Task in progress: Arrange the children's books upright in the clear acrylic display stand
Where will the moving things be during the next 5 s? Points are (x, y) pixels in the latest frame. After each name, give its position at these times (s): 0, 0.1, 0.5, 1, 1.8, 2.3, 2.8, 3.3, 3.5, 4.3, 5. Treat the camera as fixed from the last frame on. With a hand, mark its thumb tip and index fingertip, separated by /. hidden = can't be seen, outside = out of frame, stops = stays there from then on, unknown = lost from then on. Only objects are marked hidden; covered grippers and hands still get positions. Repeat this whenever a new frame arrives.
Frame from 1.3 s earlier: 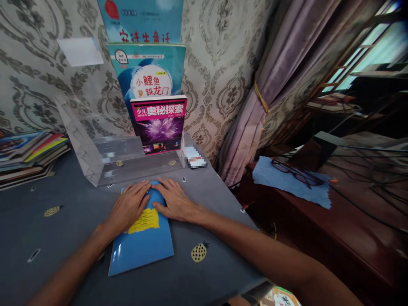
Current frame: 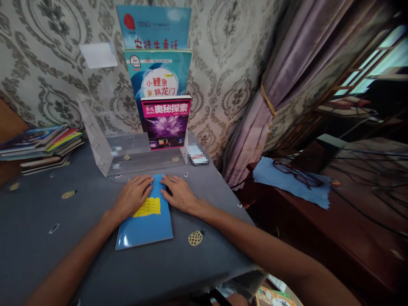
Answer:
blue book with yellow heart: (145, 208) (145, 208) (145, 208) (138, 210) (140, 207) (126, 206) (126, 206) (126, 205) (126, 205) (122, 209) (127, 200)
left hand: (151, 186)/(154, 179) (151, 186)/(154, 179) (150, 186)/(154, 180) (149, 188)/(153, 182) (162, 200)/(159, 184) (146, 212)/(156, 195) (153, 202)/(155, 193) (148, 202)/(153, 192) (152, 201)/(154, 191) (122, 208)/(124, 197) (138, 237)/(140, 213)
right hand: (161, 191)/(159, 183) (162, 193)/(158, 185) (168, 189)/(159, 185) (161, 200)/(154, 197) (168, 190)/(157, 181) (170, 187)/(159, 179) (169, 189)/(157, 181) (170, 189)/(158, 180) (171, 187)/(160, 179) (155, 201)/(150, 195) (149, 186)/(146, 178)

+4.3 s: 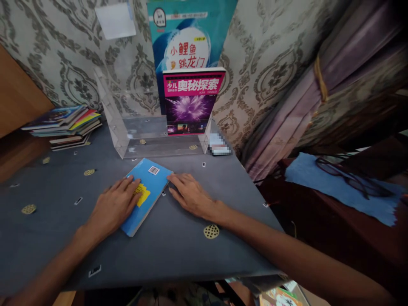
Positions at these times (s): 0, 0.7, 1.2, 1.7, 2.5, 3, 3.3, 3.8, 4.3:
blue book with yellow heart: (138, 193) (142, 184) stops
left hand: (137, 192)/(139, 181) (153, 222)/(155, 199) (151, 215)/(156, 200) (150, 215)/(156, 200) (130, 205)/(135, 188) (138, 175)/(141, 166) (139, 168)/(143, 161) (139, 168)/(143, 161) (145, 176)/(151, 167)
right hand: (170, 189)/(166, 182) (165, 173)/(162, 164) (164, 178)/(159, 173) (166, 200)/(155, 196) (157, 223)/(157, 222) (150, 197)/(148, 191) (142, 175)/(140, 167) (157, 172)/(158, 160) (159, 171)/(158, 161)

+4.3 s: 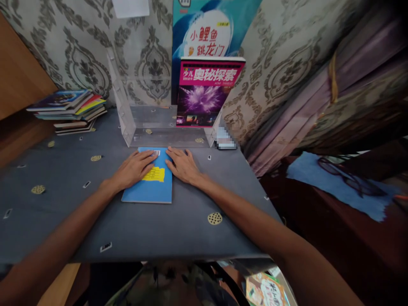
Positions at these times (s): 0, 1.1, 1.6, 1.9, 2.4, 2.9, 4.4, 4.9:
blue book with yellow heart: (150, 173) (150, 173) (150, 173) (150, 173) (150, 173) (150, 173) (134, 187) (132, 189)
left hand: (153, 164)/(158, 157) (148, 174)/(157, 167) (137, 154)/(146, 149) (138, 153)/(146, 150) (138, 153)/(146, 150) (137, 154)/(145, 150) (157, 173)/(162, 167) (158, 214)/(168, 201)
right hand: (166, 160)/(165, 151) (166, 161)/(165, 151) (150, 168)/(145, 163) (132, 191)/(126, 187) (137, 217)/(125, 203) (149, 194)/(145, 174) (175, 196)/(165, 181) (175, 194)/(167, 182)

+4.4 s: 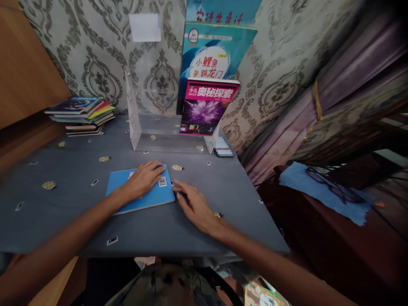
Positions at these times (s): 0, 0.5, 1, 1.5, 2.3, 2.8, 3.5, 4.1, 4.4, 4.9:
blue book with yellow heart: (140, 187) (139, 188) (139, 188) (141, 189) (141, 227) (159, 190) stops
left hand: (162, 174)/(166, 170) (163, 211)/(172, 201) (115, 200)/(123, 187) (126, 219)/(127, 192) (114, 244)/(128, 219) (154, 162)/(147, 158) (151, 169)/(154, 164) (137, 172)/(140, 161) (139, 172)/(142, 164) (165, 194)/(172, 183)
right hand: (178, 195)/(170, 181) (179, 194)/(172, 183) (173, 198)/(165, 189) (159, 181)/(158, 169) (178, 274)/(168, 221) (171, 209)/(168, 205) (157, 223)/(150, 228) (146, 183)/(144, 171) (166, 172)/(160, 163) (168, 168)/(161, 162)

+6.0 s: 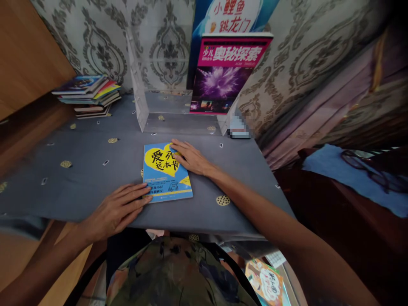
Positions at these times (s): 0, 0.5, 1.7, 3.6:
left hand: (139, 207)/(155, 197) (139, 204)/(153, 198) (147, 173)/(154, 165) (149, 169)/(146, 151)
right hand: (174, 155)/(169, 146) (139, 174)/(137, 163) (164, 197)/(161, 177) (174, 173)/(173, 158)

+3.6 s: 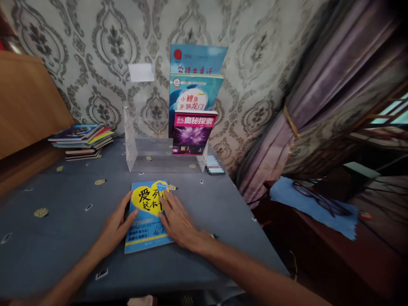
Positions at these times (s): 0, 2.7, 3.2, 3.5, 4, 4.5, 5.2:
blue book with yellow heart: (150, 213) (168, 178) (167, 178) (167, 177) (188, 147) (195, 120) (198, 122)
right hand: (159, 213)/(158, 197) (185, 191)/(184, 177) (186, 189)/(185, 174) (187, 189)/(185, 173) (201, 160)/(203, 144) (209, 131)/(212, 114) (208, 135)/(211, 120)

